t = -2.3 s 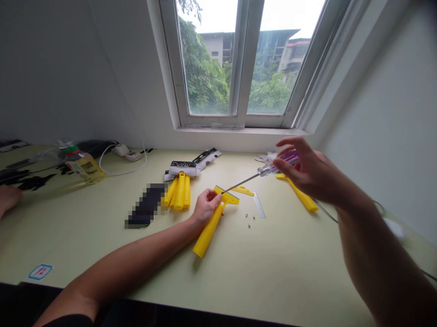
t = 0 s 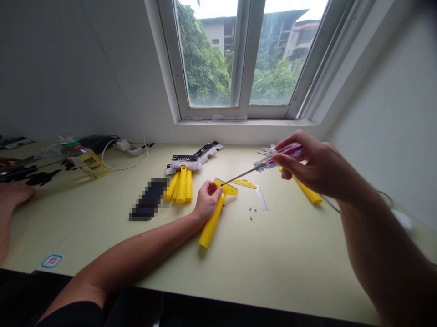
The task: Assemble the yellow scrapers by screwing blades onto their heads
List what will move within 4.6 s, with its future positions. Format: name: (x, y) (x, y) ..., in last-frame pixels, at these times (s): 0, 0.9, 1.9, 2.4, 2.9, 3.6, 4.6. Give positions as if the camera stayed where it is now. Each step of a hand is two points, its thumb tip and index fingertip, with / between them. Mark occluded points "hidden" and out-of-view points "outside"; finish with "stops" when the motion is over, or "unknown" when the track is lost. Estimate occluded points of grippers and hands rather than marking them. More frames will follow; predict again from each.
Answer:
yellow scraper: (215, 213) (214, 212) (208, 188) (211, 193) (218, 210) (218, 215) (217, 210)
purple-handled screwdriver: (265, 164) (257, 154) (270, 187) stops
left hand: (225, 187)/(219, 189) (223, 184)/(217, 186) (210, 168)/(204, 168) (216, 174)/(208, 172) (230, 184)/(231, 182) (234, 189)/(236, 186) (234, 188)/(232, 188)
right hand: (273, 160)/(279, 155) (269, 155)/(279, 151) (220, 187)/(218, 189) (235, 178)/(233, 180) (230, 177)/(229, 178) (226, 182)/(224, 171) (245, 179)/(243, 179)

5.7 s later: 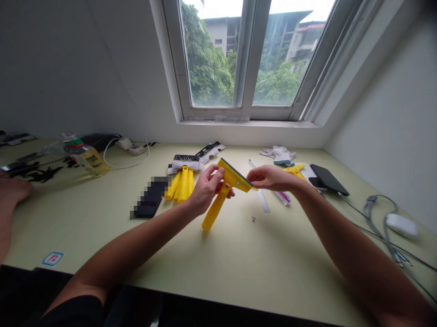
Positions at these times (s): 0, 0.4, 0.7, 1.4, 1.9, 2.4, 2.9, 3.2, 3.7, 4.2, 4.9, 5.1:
yellow scraper: (221, 196) (230, 186) (233, 185) (220, 192) (221, 197) (221, 199) (220, 200) (221, 200) (217, 206) (211, 210) stops
purple-handled screwdriver: (278, 193) (278, 193) (278, 193) (278, 193) (278, 193) (278, 193) (278, 193) (278, 193) (278, 193) (271, 179) (278, 166) (275, 166)
small metal screw: (252, 184) (250, 170) (238, 175) (232, 170) (236, 166) (233, 169) (232, 172) (233, 171) hidden hidden hidden hidden
left hand: (225, 170)/(225, 174) (232, 181)/(232, 176) (232, 179)/(232, 173) (225, 172)/(228, 171) (230, 179)/(231, 172) (230, 181)/(231, 176) (232, 182)/(233, 179) (232, 183)/(232, 184) (228, 183)/(229, 182) (222, 185)/(223, 186) stops
right hand: (251, 185)/(248, 186) (251, 168)/(249, 167) (241, 171)/(239, 176) (233, 172)/(234, 171) (239, 167)/(238, 166) (237, 174)/(231, 174) (234, 174)/(234, 176) (236, 172)/(235, 173) (235, 174)/(237, 172) (280, 190)/(276, 182) (288, 156)/(294, 158) (286, 157)/(291, 158)

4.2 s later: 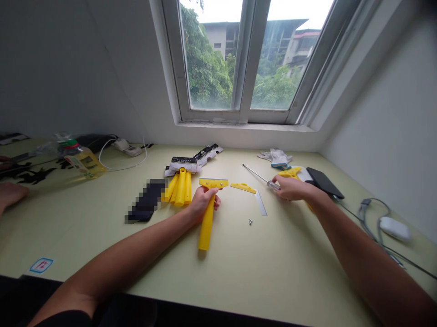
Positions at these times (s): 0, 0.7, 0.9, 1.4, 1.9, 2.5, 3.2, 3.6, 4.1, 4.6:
purple-handled screwdriver: (268, 183) (276, 170) (274, 170) (272, 169) (264, 180) (265, 176) (273, 177) (273, 178) (270, 177) (268, 177)
left hand: (219, 188)/(220, 189) (220, 191)/(221, 191) (221, 191)/(221, 191) (221, 190)/(221, 192) (221, 189)/(219, 190) (223, 190)/(221, 194) (226, 198)/(226, 194) (224, 193)/(224, 191) stops
right hand: (276, 193)/(273, 185) (285, 160)/(291, 162) (283, 161)/(288, 163) (281, 156)/(288, 163) (289, 190)/(271, 182) (272, 175)/(271, 158) (288, 179)/(289, 167) (289, 180)/(292, 171) (291, 181)/(285, 170) (286, 175)/(284, 162)

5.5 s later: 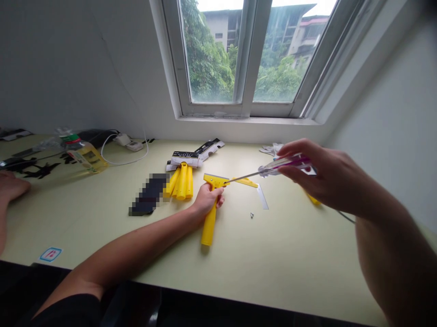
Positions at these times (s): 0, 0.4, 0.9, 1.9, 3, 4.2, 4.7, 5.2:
purple-handled screwdriver: (269, 168) (268, 165) (269, 168) (271, 158) (274, 162) (308, 143) (272, 174) (271, 175)
left hand: (227, 188)/(223, 187) (226, 188)/(223, 186) (226, 187)/(221, 186) (224, 186)/(220, 185) (224, 187)/(221, 188) (222, 183)/(216, 184) (214, 186)/(218, 188) (213, 180)/(210, 172)

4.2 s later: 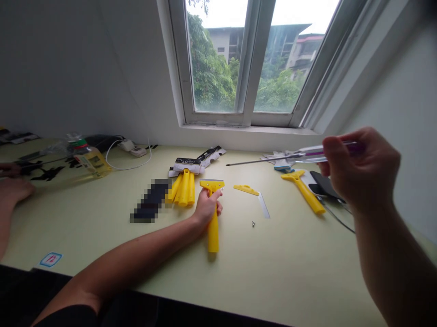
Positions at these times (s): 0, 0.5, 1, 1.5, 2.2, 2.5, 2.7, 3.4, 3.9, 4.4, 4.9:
yellow scraper: (213, 215) (214, 218) (213, 211) (214, 211) (212, 172) (218, 172) (216, 171) (221, 178) (240, 204) (247, 201) (252, 202)
purple-handled screwdriver: (302, 156) (272, 183) stops
black and white cardboard sleeve: (210, 154) (210, 154) (207, 154) (213, 153) (229, 202) (226, 197) (222, 197) (227, 198) (236, 191) (238, 188) (242, 185)
left hand: (223, 191)/(217, 192) (215, 194)/(219, 196) (214, 188)/(211, 180) (217, 189)/(211, 182) (206, 156)/(204, 156) (218, 160)/(215, 157) (215, 158)/(212, 156) (220, 165)/(219, 165) (233, 175)/(236, 180) (226, 166)/(225, 170) (225, 162)/(225, 168)
right hand: (318, 144)/(325, 148) (276, 185)/(281, 184) (213, 156)/(219, 154) (221, 152)/(223, 154) (246, 194)/(246, 199) (241, 190)/(242, 195) (230, 195)/(229, 190) (235, 190)/(232, 191) (244, 184)/(245, 187) (248, 181)/(253, 171) (254, 176)/(255, 164)

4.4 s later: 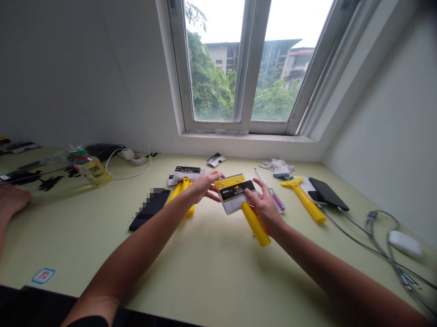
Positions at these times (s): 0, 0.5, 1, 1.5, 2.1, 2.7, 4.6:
yellow scraper: (247, 210) (252, 211) (254, 222) (199, 190) (185, 188) (180, 194) (182, 193)
black and white cardboard sleeve: (238, 196) (242, 194) (245, 192) (199, 164) (183, 170) stops
yellow scraper handle without blade: (305, 199) (305, 199) (305, 199) (305, 199) (305, 199) (305, 200) (256, 209)
left hand: (225, 174)/(225, 178) (225, 170)/(225, 177) (240, 182)/(242, 187) (196, 158)/(192, 158) (180, 168)/(178, 166) (183, 170)/(181, 168) (246, 245)/(256, 224)
right hand: (247, 189)/(253, 179) (254, 184)/(255, 172) (255, 182)/(257, 179) (244, 190)/(243, 189) (235, 204)/(233, 202) (286, 182)/(288, 181) (248, 202)/(248, 178)

